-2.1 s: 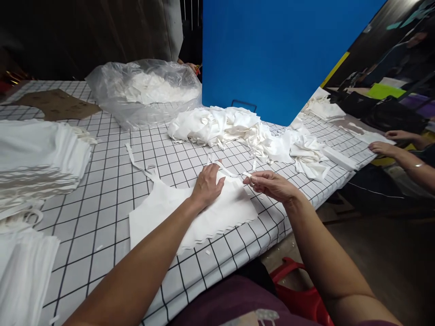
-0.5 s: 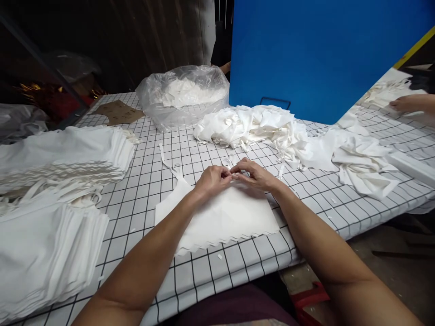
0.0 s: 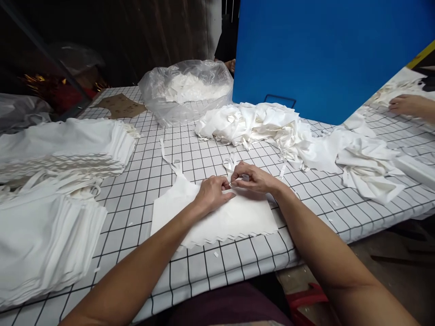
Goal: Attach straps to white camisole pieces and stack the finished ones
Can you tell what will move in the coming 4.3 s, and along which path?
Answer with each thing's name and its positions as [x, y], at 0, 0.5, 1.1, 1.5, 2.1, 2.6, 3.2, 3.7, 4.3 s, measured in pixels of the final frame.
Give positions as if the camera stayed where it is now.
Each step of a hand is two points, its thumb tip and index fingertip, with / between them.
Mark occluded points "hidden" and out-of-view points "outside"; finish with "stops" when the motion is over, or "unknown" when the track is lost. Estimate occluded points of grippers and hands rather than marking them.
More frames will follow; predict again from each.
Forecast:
left hand: [232, 194]/[228, 193] [233, 193]/[227, 196] [231, 194]/[226, 197] [231, 194]/[226, 197] [236, 193]/[231, 196] [235, 192]/[232, 195] [235, 191]/[232, 193] [233, 192]/[230, 173] [242, 193]/[239, 178]
right hand: [235, 183]/[233, 183] [232, 188]/[231, 188] [232, 188]/[232, 188] [232, 188]/[232, 188] [234, 189]/[236, 192] [236, 183]/[239, 191] [236, 178]/[238, 183] [222, 147]/[233, 146] [242, 166]/[238, 157]

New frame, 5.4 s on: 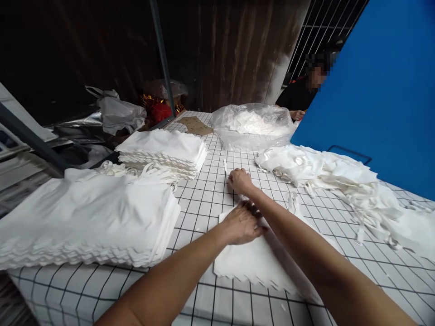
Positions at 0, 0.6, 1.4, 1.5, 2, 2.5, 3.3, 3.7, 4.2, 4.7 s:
white camisole with scalloped hem: [266, 254] [280, 262] [285, 263] [287, 264] [271, 251] [273, 250] [271, 252] stops
left hand: [270, 229]/[267, 219] [269, 231]/[270, 217] [271, 230]/[264, 200] [270, 230]/[264, 199] [244, 186]/[244, 191] [260, 209]/[260, 211] [254, 227]/[252, 225] [254, 228]/[251, 225] stops
right hand: [228, 179]/[229, 180] [271, 229]/[272, 232] [318, 269]/[312, 274] [325, 272]/[315, 274] [267, 192]/[270, 197] [260, 198]/[263, 203] [260, 222]/[268, 224] [258, 222]/[265, 224] [255, 214]/[258, 212] [241, 176]/[245, 176]

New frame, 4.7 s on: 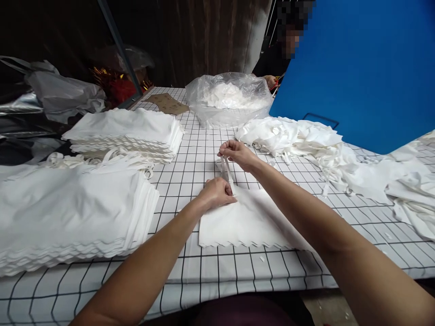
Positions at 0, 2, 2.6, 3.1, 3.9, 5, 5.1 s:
white camisole with scalloped hem: [250, 219] [263, 245] stops
white camisole with scalloped hem: hidden [266, 212] [252, 236] [271, 237] [297, 234] [287, 225] [291, 227]
left hand: [237, 200]/[230, 199] [233, 232]/[216, 228] [275, 214]/[279, 215] [304, 205]/[293, 201] [327, 200]/[312, 185] [260, 183]/[248, 186] [258, 194]/[246, 197]
right hand: [219, 151]/[224, 151] [355, 223]/[350, 225] [289, 213]/[290, 213] [292, 214]/[287, 211] [312, 186]/[310, 190] [308, 194]/[301, 196] [308, 193]/[301, 194]

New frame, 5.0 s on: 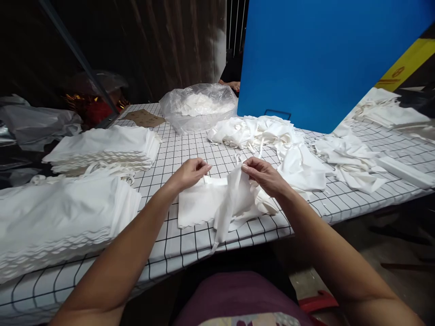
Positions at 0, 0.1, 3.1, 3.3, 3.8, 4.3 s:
white camisole with scalloped hem: [238, 195] [239, 194] [189, 90] [196, 92] [203, 73] [221, 171]
left hand: [215, 168]/[210, 173] [214, 176]/[209, 182] unknown
right hand: [243, 167]/[244, 171] [243, 167]/[245, 170] [255, 75]/[248, 82] [254, 66]/[246, 67] [247, 66]/[251, 68] [255, 171]/[257, 169]

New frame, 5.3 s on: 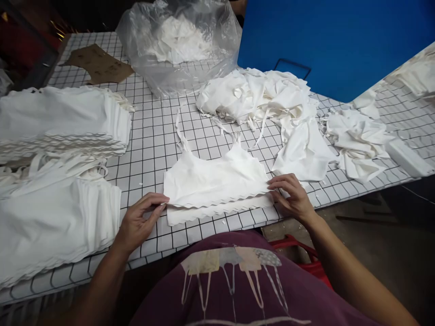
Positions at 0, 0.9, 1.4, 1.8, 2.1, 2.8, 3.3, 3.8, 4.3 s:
white camisole with scalloped hem: [217, 179] [220, 188] [217, 189] [217, 187] [219, 192] [215, 186] [216, 188] [220, 187] [220, 186]
left hand: [164, 208]/[170, 203] [162, 224]/[167, 223] [174, 221]/[185, 211] [246, 171]/[249, 168] [256, 167]/[252, 154] [254, 168]/[254, 154] [253, 168]/[252, 162] [254, 168]/[256, 156] [255, 168]/[255, 156]
right hand: [274, 190]/[270, 190] [273, 204]/[269, 202] [282, 201]/[276, 199] [256, 146]/[253, 145] [225, 134]/[226, 133] [266, 173]/[256, 171] [240, 155]/[253, 158] [293, 185]/[286, 193] [297, 179]/[288, 182]

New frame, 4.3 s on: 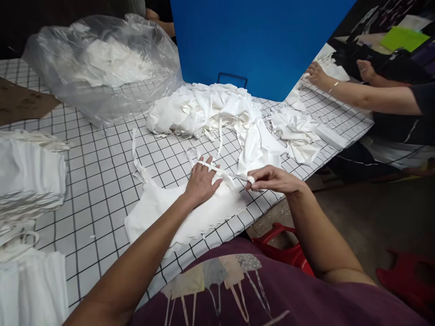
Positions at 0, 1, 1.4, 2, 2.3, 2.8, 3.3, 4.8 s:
left hand: [221, 178]/[219, 167] [204, 188]/[201, 187] [198, 179]/[199, 181] [199, 185]/[199, 184] [204, 189]/[199, 188] [201, 187]/[199, 190] [203, 188]/[198, 190] [205, 187]/[200, 189]
right hand: [252, 185]/[247, 189] [206, 176]/[210, 174] [203, 174]/[206, 175] [204, 181]/[204, 182] [206, 180]/[206, 182] [200, 184]/[202, 186] [203, 183]/[204, 185] [206, 178]/[205, 184]

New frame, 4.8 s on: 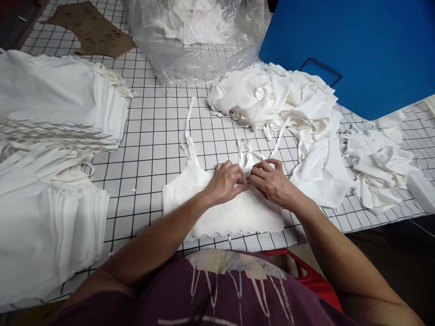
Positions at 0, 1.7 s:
right hand: [255, 179]/[250, 184] [262, 171]/[250, 151]

